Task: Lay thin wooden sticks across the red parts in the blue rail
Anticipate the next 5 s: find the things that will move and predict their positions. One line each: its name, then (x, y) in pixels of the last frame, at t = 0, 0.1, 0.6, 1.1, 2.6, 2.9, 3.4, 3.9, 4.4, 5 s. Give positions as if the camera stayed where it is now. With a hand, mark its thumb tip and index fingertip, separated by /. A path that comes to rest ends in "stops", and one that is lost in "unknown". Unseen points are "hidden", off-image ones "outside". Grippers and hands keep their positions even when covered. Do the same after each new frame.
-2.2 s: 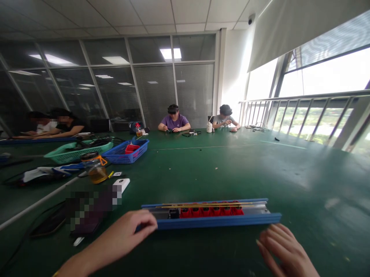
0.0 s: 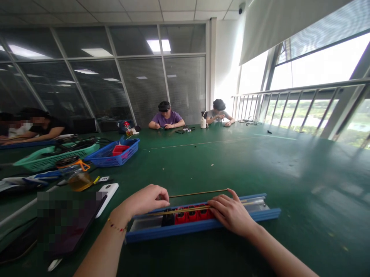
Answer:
thin wooden stick: (197, 193) (197, 193) (197, 193) (197, 193) (197, 193) (197, 193) (197, 193) (197, 193) (190, 195) (191, 188)
thin wooden stick: (186, 209) (186, 209) (189, 206) (191, 199) (194, 192) (194, 192) (194, 192) (194, 192) (189, 195) (190, 188)
thin wooden stick: (199, 209) (199, 209) (199, 209) (199, 209) (202, 207) (203, 204) (181, 194) (193, 199) (189, 196) (191, 189)
left hand: (169, 204)/(168, 206) (170, 210)/(170, 211) (169, 211)/(169, 211) (167, 200)/(166, 206) (167, 214)/(167, 214) (167, 207)/(167, 211) (143, 195)/(142, 198) (163, 202)/(163, 203) (161, 198)/(165, 199) (171, 197)/(173, 194)
right hand: (214, 209)/(207, 205) (214, 209)/(208, 205) (215, 209)/(208, 205) (215, 208)/(207, 197) (215, 208)/(208, 203) (216, 208)/(208, 202) (216, 208)/(209, 195) (218, 195)/(213, 189) (217, 194)/(211, 193) (220, 183)/(213, 184)

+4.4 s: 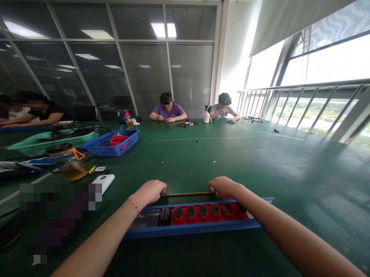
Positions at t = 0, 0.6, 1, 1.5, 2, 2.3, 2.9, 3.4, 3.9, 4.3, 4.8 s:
thin wooden stick: (190, 193) (192, 187) (203, 196) (206, 205) (204, 207) (203, 206) (206, 202) (200, 185) (184, 188) (189, 187) (189, 187)
thin wooden stick: (188, 194) (192, 189) (203, 198) (207, 208) (204, 209) (203, 208) (198, 210) (198, 210) (198, 210) (203, 209) (201, 197)
thin wooden stick: (188, 195) (192, 189) (203, 200) (207, 209) (204, 212) stops
left hand: (158, 194)/(162, 196) (169, 197)/(171, 193) (167, 202)/(168, 205) (170, 203)/(170, 204) (168, 205)/(171, 210) (168, 205)/(171, 209) (166, 205)/(171, 201) (150, 195)/(152, 194) (157, 207)/(156, 207) (161, 211)/(159, 215) (152, 196)/(154, 193)
right hand: (219, 194)/(212, 192) (225, 184)/(217, 184) (240, 191)/(235, 190) (240, 199)/(240, 202) (237, 199)/(241, 209) (237, 201)/(237, 206) (246, 199)/(241, 195) (234, 180)/(234, 182) (217, 186)/(214, 183) (234, 188)/(230, 188) (244, 205)/(237, 192)

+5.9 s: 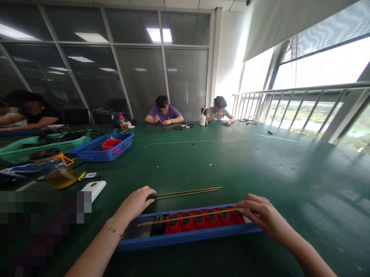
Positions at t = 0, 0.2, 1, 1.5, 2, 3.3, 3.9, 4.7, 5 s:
thin wooden stick: (185, 192) (185, 192) (182, 193) (181, 196) (189, 190) (192, 212) (192, 213) (185, 183) (188, 191)
thin wooden stick: (185, 194) (184, 194) (183, 194) (181, 196) (189, 191) (193, 215) (193, 215) (185, 216) (185, 216)
thin wooden stick: (190, 216) (198, 199) (181, 196) (181, 197) (190, 191) (198, 216) (197, 217) (187, 218) (187, 218)
left hand: (153, 200)/(157, 196) (152, 199)/(156, 197) (154, 202)/(153, 201) (152, 201)/(154, 201) (162, 195)/(162, 196) (163, 217)/(161, 216) (161, 216)/(153, 222) (146, 184)/(148, 184) (153, 193)/(154, 196)
right hand: (241, 210)/(237, 210) (251, 197)/(247, 201) (212, 190)/(211, 189) (212, 193)/(208, 191) (222, 186)/(211, 178) (234, 207)/(232, 206) (233, 208)/(231, 206) (235, 208)/(233, 201) (228, 214)/(227, 215)

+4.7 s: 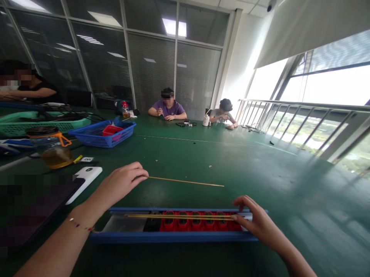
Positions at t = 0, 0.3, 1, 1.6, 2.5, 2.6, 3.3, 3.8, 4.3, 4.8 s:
thin wooden stick: (185, 182) (186, 190) (186, 191) (186, 191) (186, 191) (186, 191) (186, 191) (183, 191) (184, 191) (193, 195)
thin wooden stick: (182, 215) (182, 215) (186, 206) (186, 193) (187, 193) (187, 193) (187, 193) (183, 192) (185, 193) (198, 199)
thin wooden stick: (185, 218) (185, 218) (185, 218) (185, 218) (181, 218) (181, 217) (188, 192) (183, 193) (184, 193) (195, 199)
left hand: (146, 177)/(148, 178) (151, 187)/(151, 190) (150, 190)/(154, 190) (155, 194)/(153, 191) (152, 191)/(152, 192) (152, 191)/(153, 192) (158, 188)/(154, 192) (154, 192)/(153, 193) (148, 195)/(151, 196) (159, 198)/(162, 192)
right hand: (235, 214)/(233, 207) (228, 221)/(226, 221) (237, 203)/(236, 210) (219, 195)/(219, 196) (229, 219)/(229, 223) (231, 222)/(230, 223) (226, 195)/(222, 196) (214, 194)/(207, 189) (216, 193)/(214, 193) (240, 204)/(233, 196)

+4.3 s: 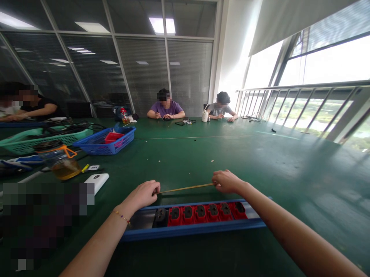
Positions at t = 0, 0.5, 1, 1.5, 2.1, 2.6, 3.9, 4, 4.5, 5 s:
thin wooden stick: (188, 188) (196, 190) (197, 205) (197, 205) (198, 205) (171, 177) (193, 185) stops
thin wooden stick: (188, 189) (198, 192) (200, 208) (200, 208) (200, 210) (200, 210) (196, 187) (192, 187) stops
thin wooden stick: (188, 189) (197, 193) (198, 209) (198, 210) (195, 211) (195, 211) (195, 211) (195, 211) (195, 211) (191, 211)
left hand: (153, 194)/(157, 195) (162, 196)/(165, 190) (163, 202)/(164, 200) (163, 206)/(164, 204) (172, 205)/(170, 211) (135, 180)/(134, 180) (170, 188)/(166, 189) (169, 191)/(165, 189) (165, 188)/(165, 189) (165, 188)/(165, 189)
right hand: (219, 185)/(216, 186) (240, 193)/(233, 186) (237, 200)/(232, 199) (236, 199)/(232, 200) (233, 207)/(226, 205) (234, 207)/(231, 209) (223, 187)/(224, 188) (219, 185)/(220, 187) (224, 199)/(223, 200) (225, 207)/(222, 210)

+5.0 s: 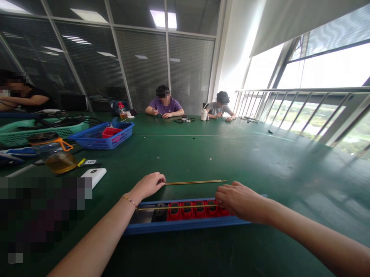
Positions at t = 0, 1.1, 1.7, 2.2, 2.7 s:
thin wooden stick: (194, 182) (187, 182) (189, 185) (200, 185) (205, 201)
thin wooden stick: (194, 183) (186, 184) (189, 186) (201, 187) (206, 202)
thin wooden stick: (191, 206) (187, 185) (189, 187) (200, 187) (204, 204)
left hand: (165, 183)/(165, 185) (167, 188)/(167, 184) (162, 187)/(164, 189) (168, 190)/(172, 187) (176, 201)/(180, 193)
right hand: (225, 203)/(222, 205) (208, 182)/(206, 181) (220, 187)/(215, 185) (236, 186)/(231, 184) (236, 195)/(234, 198)

